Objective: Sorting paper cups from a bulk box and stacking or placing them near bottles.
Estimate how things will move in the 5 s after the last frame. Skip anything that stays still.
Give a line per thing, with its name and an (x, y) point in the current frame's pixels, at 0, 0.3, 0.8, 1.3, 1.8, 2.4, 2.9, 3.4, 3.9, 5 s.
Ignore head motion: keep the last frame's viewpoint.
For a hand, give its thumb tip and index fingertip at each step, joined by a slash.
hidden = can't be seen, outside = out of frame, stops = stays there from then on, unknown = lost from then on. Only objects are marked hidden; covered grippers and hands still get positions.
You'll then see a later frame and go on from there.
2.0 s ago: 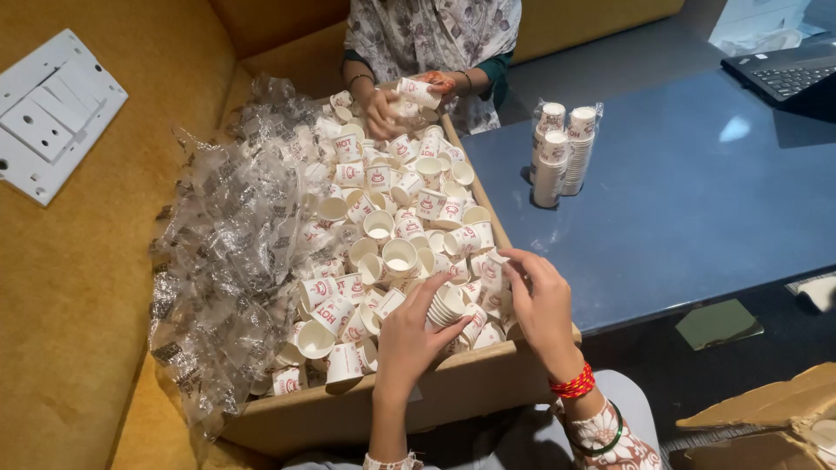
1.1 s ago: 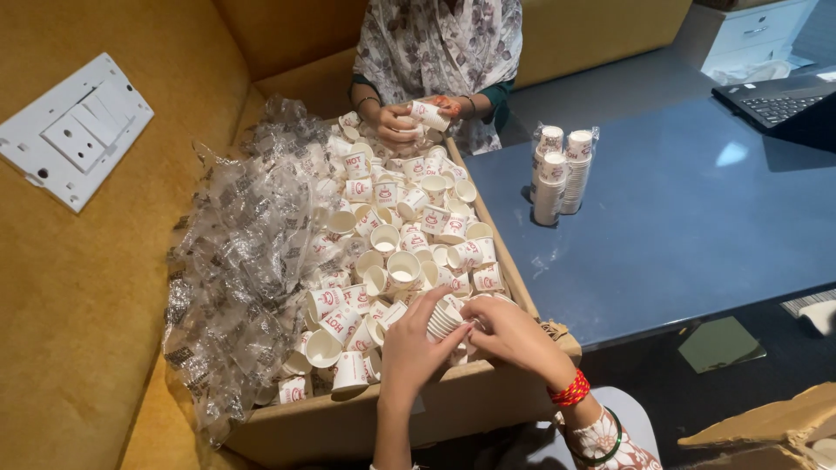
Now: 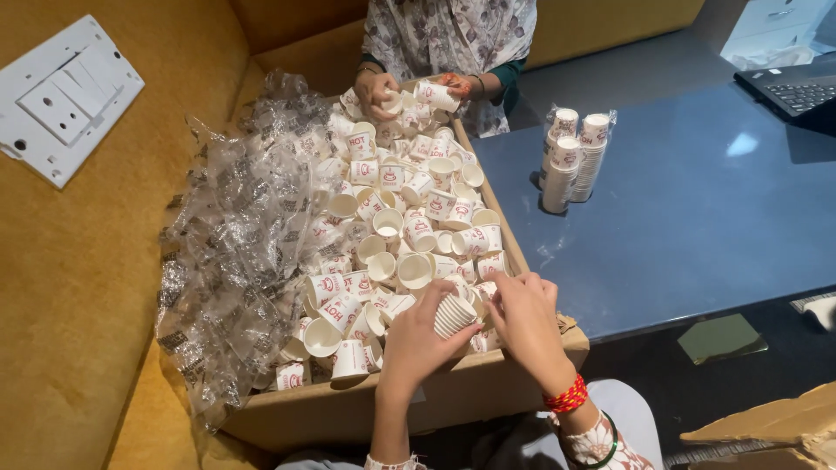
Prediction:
tall stack of white paper cups: (451, 317) (452, 317) (450, 317) (436, 307) (434, 305) (430, 302) (432, 302) (460, 313) (459, 315) (410, 327)
white paper cup with red print: hidden hidden hidden hidden hidden hidden (463, 306) (470, 298) (478, 289) hidden
left hand: (479, 326)/(452, 290) (482, 331)/(464, 286) (473, 329)/(465, 275) (464, 308)/(438, 277) (457, 304)/(434, 271) (454, 303)/(429, 269) (455, 303)/(430, 268) (483, 327)/(466, 267) (484, 325)/(458, 265) (436, 335)/(409, 295)
right hand: (489, 304)/(487, 278) (498, 303)/(487, 268) (483, 304)/(473, 277) (455, 325)/(451, 281) (454, 332)/(446, 281) (475, 290)/(474, 278) (459, 324)/(457, 281) (492, 312)/(471, 279) (496, 311)/(478, 259) (460, 294)/(464, 290)

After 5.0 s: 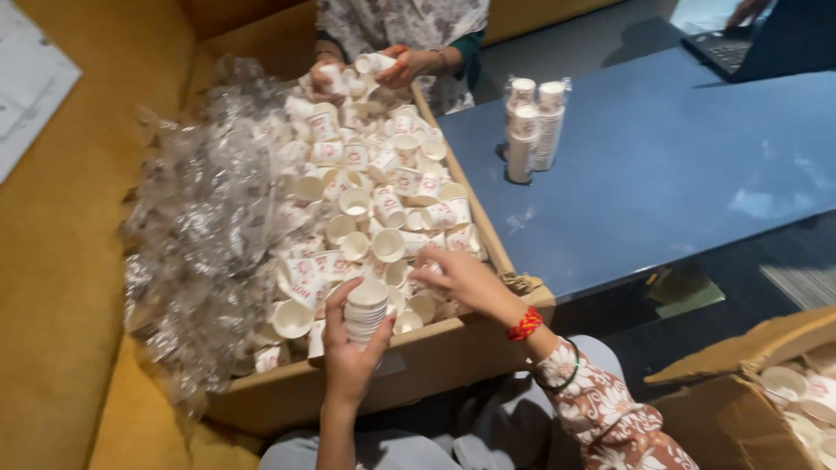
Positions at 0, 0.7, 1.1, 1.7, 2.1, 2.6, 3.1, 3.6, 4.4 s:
tall stack of white paper cups: (364, 313) (362, 397) (325, 378) (390, 385) (420, 400) (453, 409) (383, 397) (362, 375) (353, 377)
white paper cup with red print: hidden hidden (350, 299) (415, 327) (473, 369) (495, 365) hidden hidden hidden
left hand: (391, 318)/(360, 282) (394, 408)/(349, 372) (357, 389)/(314, 331) (417, 398)/(363, 333) (440, 425)/(412, 345) (477, 442)/(452, 367) (415, 420)/(380, 357) (391, 385)/(352, 332) (387, 386)/(334, 342)
right hand: (414, 276)/(419, 272) (367, 377)/(336, 339) (339, 323)/(340, 285) (419, 355)/(418, 310) (491, 385)/(478, 330) (511, 384)/(488, 338) (392, 386)/(367, 321) (395, 270)/(396, 256) (383, 295)/(370, 280)

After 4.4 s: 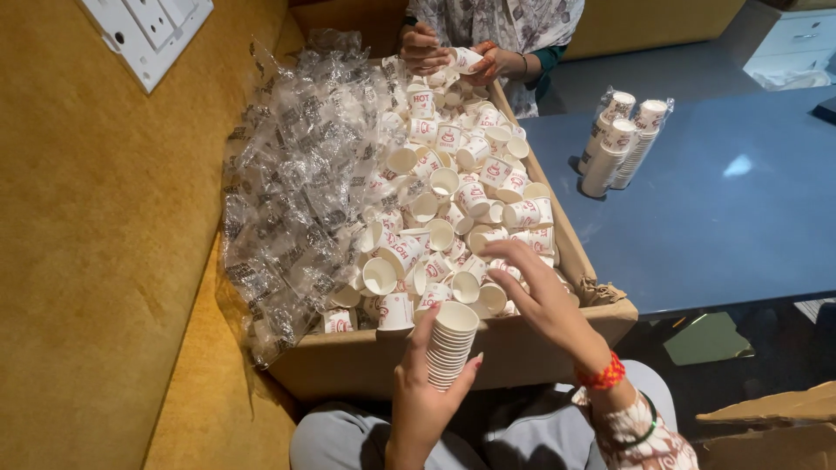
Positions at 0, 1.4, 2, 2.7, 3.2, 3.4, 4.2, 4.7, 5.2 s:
tall stack of white paper cups: (449, 346) (457, 350) (481, 356) (473, 349) (468, 354) (469, 359) (478, 381) (419, 368) (430, 374)
white paper cup with red print: hidden (507, 256) (510, 306) (482, 288) (481, 297) hidden hidden hidden hidden
left hand: (480, 362)/(438, 308) (480, 364)/(447, 302) (499, 380)/(468, 312) (501, 356)/(456, 298) (496, 371)/(452, 303) (493, 381)/(455, 307) (425, 374)/(440, 314) (377, 362)/(434, 355) (389, 359)/(446, 365)
right hand: (498, 271)/(482, 256) (507, 270)/(508, 235) (504, 311)/(492, 275) (475, 269)/(471, 262) (501, 294)/(486, 279) (488, 326)/(468, 301) (524, 331)/(518, 342) (475, 451)/(485, 400) (492, 434)/(502, 428)

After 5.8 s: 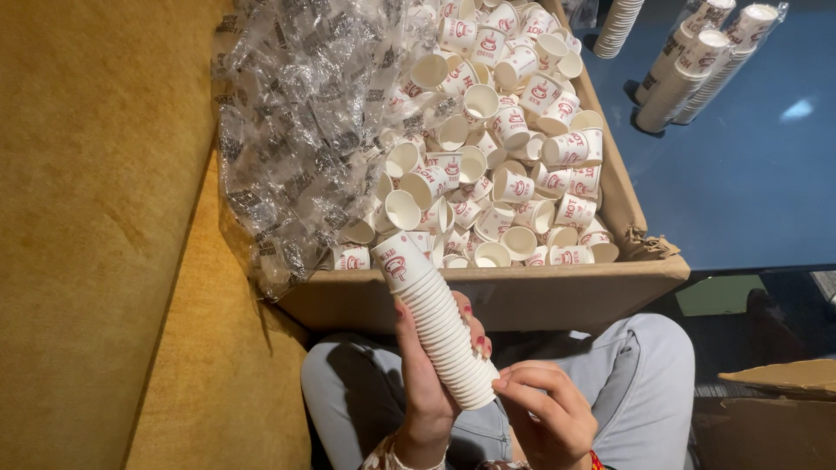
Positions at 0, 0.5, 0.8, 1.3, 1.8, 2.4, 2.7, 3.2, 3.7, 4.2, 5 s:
tall stack of white paper cups: (436, 322) (437, 324) (435, 326) (435, 326) (438, 328) (440, 330) (442, 329) (445, 331) (450, 332) (458, 333) (467, 335)
left hand: (395, 304)/(454, 311) (396, 304)/(454, 313) (395, 307)/(454, 315) (394, 312)/(463, 321) (401, 320)/(465, 322) (411, 328)/(449, 304) (417, 328)/(450, 301) (426, 330)/(446, 290) (438, 335)/(447, 291) (450, 335)/(456, 296) (464, 340)/(460, 282)
right hand: (496, 386)/(504, 380) (492, 384)/(502, 377) (488, 385)/(496, 376) (491, 385)/(492, 373) (490, 388)/(493, 371) (493, 387)/(492, 365) (495, 387)/(490, 361) (498, 390)/(485, 357) (500, 387)/(489, 354) (503, 394)/(488, 352) (502, 402)/(490, 352)

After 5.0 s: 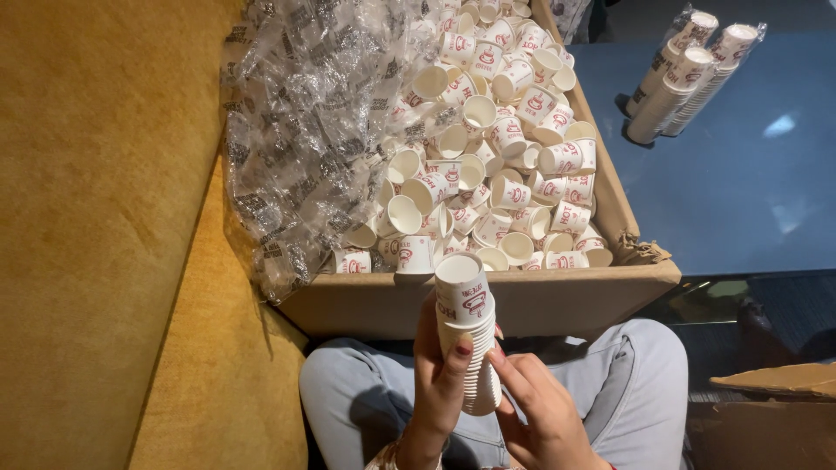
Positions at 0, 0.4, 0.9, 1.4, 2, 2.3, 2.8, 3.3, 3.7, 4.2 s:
tall stack of white paper cups: (468, 336) (472, 335) (477, 335) (478, 333) (500, 338) (487, 345) (602, 331) (722, 224) (708, 221) (708, 221)
short stack of white paper cups: hidden hidden hidden hidden (509, 283) (529, 205) (463, 238) stops
left hand: (466, 340)/(460, 283) (470, 342)/(467, 288) (474, 354)/(468, 281) (485, 352)/(469, 279) (505, 355)/(474, 266) (500, 344)/(469, 264) (624, 363)/(612, 290) (785, 258)/(739, 182) (429, 137)/(349, 70) (235, 129)/(231, 107)
right hand: (501, 402)/(490, 352) (497, 401)/(494, 350) (492, 406)/(501, 346) (496, 408)/(508, 345) (517, 336)/(537, 251) (550, 258)/(593, 193) (570, 384)/(584, 328) (703, 249)/(727, 226) (670, 249)/(737, 231) (709, 275)/(757, 259)

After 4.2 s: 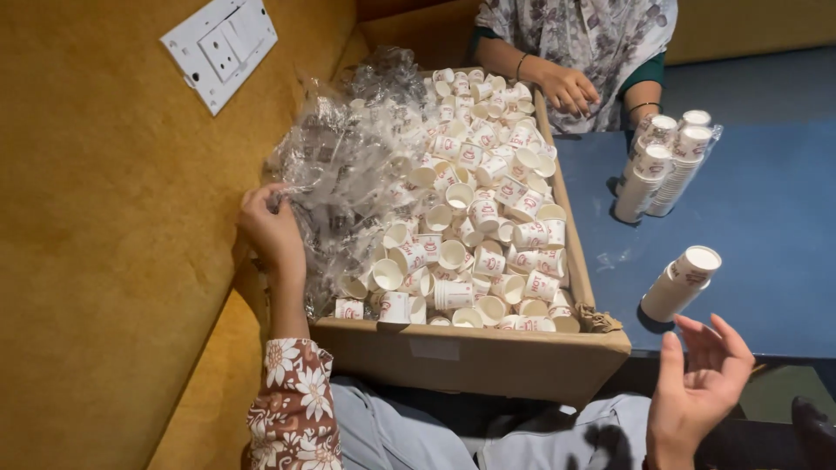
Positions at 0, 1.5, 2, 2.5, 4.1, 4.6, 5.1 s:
left hand: (284, 202)/(282, 188) outside (369, 258)/(310, 226) (305, 288)/(292, 256) outside (348, 266)/(338, 247) (307, 236)/(261, 214)

